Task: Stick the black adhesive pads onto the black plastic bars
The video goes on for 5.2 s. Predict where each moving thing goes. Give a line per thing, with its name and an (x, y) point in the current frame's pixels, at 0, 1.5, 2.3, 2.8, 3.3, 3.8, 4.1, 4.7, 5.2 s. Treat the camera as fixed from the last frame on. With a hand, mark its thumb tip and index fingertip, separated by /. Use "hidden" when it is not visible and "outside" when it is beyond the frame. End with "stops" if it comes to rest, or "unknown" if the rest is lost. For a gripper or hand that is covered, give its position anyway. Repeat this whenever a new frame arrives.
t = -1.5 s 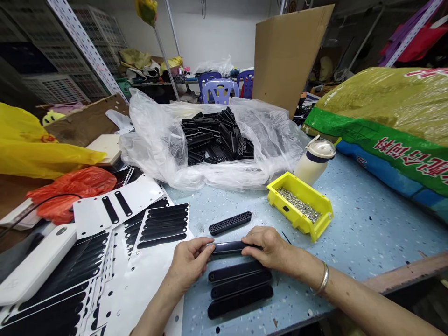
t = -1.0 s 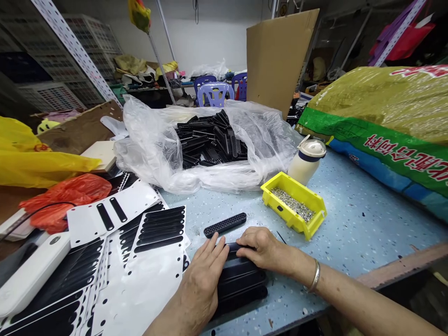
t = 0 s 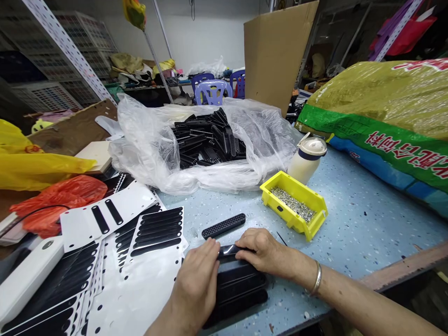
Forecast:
black plastic bar with glossy pad: (225, 252) (231, 249) (235, 249) (235, 248) (232, 250) (232, 249) (233, 254) (231, 264) (226, 265)
left hand: (216, 264)/(227, 246) (232, 244)/(230, 252) (233, 244)/(229, 252) (233, 244)/(229, 253) (230, 241)/(230, 254) (238, 251)/(232, 246) (238, 248)/(233, 256) (214, 259)/(220, 243) (198, 251)/(212, 250)
right hand: (237, 256)/(235, 253) (237, 256)/(234, 251) (245, 257)/(240, 247) (254, 241)/(253, 249) (249, 240)/(249, 243) (246, 252)/(240, 252) (246, 254)/(240, 255) (252, 254)/(248, 256) (256, 253)/(253, 256)

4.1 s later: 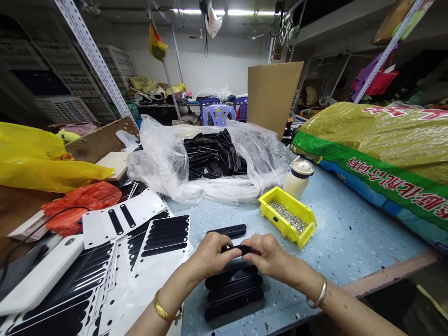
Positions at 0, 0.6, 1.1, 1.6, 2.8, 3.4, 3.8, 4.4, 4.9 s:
black plastic bar with glossy pad: (237, 249) (235, 250) (235, 248) (232, 261) (231, 267) stops
long white sheet with black pads: (153, 275) (153, 275) (153, 275) (153, 275) (155, 301) (159, 288) (169, 279) (163, 279) (146, 282)
left hand: (239, 249)/(234, 257) (221, 253)/(225, 243) (209, 245)/(219, 247) (217, 260)/(222, 264) (125, 269)/(131, 258) (134, 277)/(138, 262) (155, 276)/(154, 256) (155, 279)/(153, 255) (136, 275)/(136, 256)
right hand: (246, 255)/(241, 256) (251, 255)/(248, 257) (254, 254)/(252, 257) (250, 260)/(248, 264) (175, 277)/(177, 270) (170, 247)/(175, 227) (166, 217)/(170, 211) (149, 228)/(155, 225) (135, 226)/(132, 222)

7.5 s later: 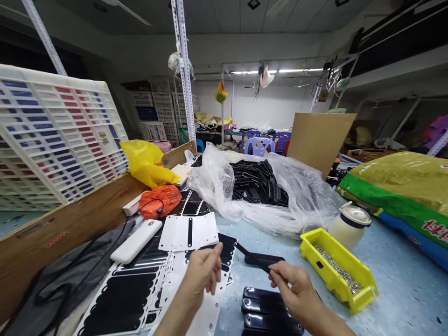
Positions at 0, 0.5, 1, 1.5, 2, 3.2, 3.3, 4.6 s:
black plastic bar with lattice face: (265, 260) (265, 260) (265, 260) (265, 260) (259, 264) (256, 268) stops
black adhesive pad: (253, 259) (254, 263) (262, 259) (282, 248) (261, 265) (258, 271) stops
left hand: (220, 243)/(216, 267) (247, 248)/(240, 260) (259, 244)/(252, 254) (248, 252)/(247, 244) (246, 270)/(253, 269) (247, 270)/(249, 267) (247, 270)/(248, 267) (248, 257)/(248, 267)
right hand: (272, 270)/(268, 283) (295, 294)/(292, 274) (275, 266)/(273, 265) (289, 252)/(288, 255) (278, 264)/(279, 271) (271, 269)/(274, 276) stops

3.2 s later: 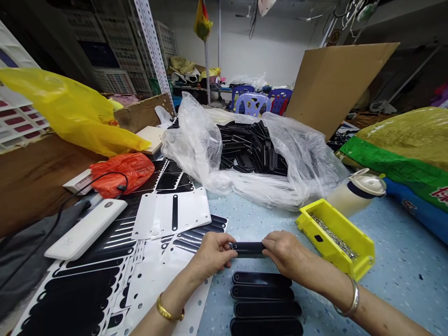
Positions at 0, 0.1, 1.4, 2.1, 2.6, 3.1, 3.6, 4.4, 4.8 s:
black adhesive pad: (249, 246) (249, 247) (250, 247) (251, 247) (251, 246) (251, 247) (252, 246) (252, 247) (258, 245)
left hand: (238, 253)/(239, 248) (237, 253)/(239, 248) (238, 239)/(238, 249) (242, 242)/(238, 248) (240, 237)/(237, 244) (243, 239)/(237, 247) (242, 240)/(238, 246) (241, 239)/(237, 248) (240, 249)/(256, 240)

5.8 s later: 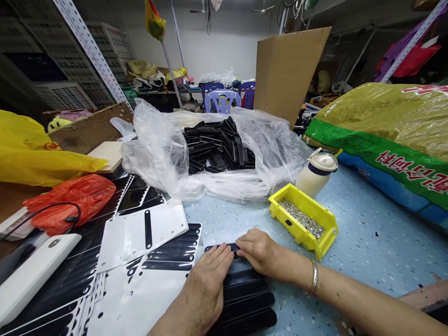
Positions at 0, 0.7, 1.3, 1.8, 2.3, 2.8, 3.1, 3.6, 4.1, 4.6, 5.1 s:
black plastic bar with lattice face: (227, 249) (231, 250) (235, 251) (236, 258) (228, 261) (228, 262) (228, 262) (224, 256) (228, 264) (230, 266) (234, 277)
black adhesive pad: (227, 247) (231, 248) (236, 249) (236, 256) (228, 258) (228, 259) (228, 259) (224, 255) (228, 264) (230, 264) (234, 275)
left hand: (216, 276)/(238, 254) (215, 274)/(239, 255) (221, 260)/(238, 246) (234, 249)/(222, 250) unknown
right hand: (239, 251)/(239, 255) (255, 255)/(252, 242) (249, 238)/(253, 252) (245, 249)/(249, 255) (244, 246)/(255, 259) (262, 244)/(269, 262) (251, 236)/(264, 252) (242, 251)/(243, 257) (253, 252)/(249, 238) (246, 266)/(241, 258) (266, 234)/(266, 251)

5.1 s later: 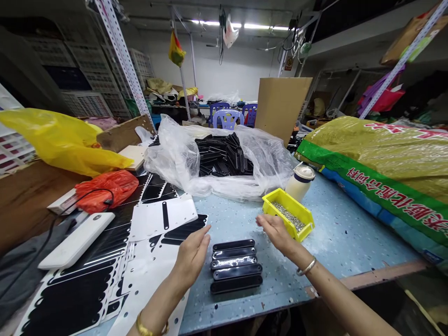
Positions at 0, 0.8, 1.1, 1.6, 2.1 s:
left hand: (209, 236)/(214, 229) (227, 284)/(234, 259) (229, 284)/(235, 260) (224, 263)/(220, 242) (222, 263)/(219, 241)
right hand: (257, 217)/(257, 232) (235, 255)/(235, 239) (253, 250)/(250, 238) (240, 264)/(246, 273) (270, 255)/(275, 270)

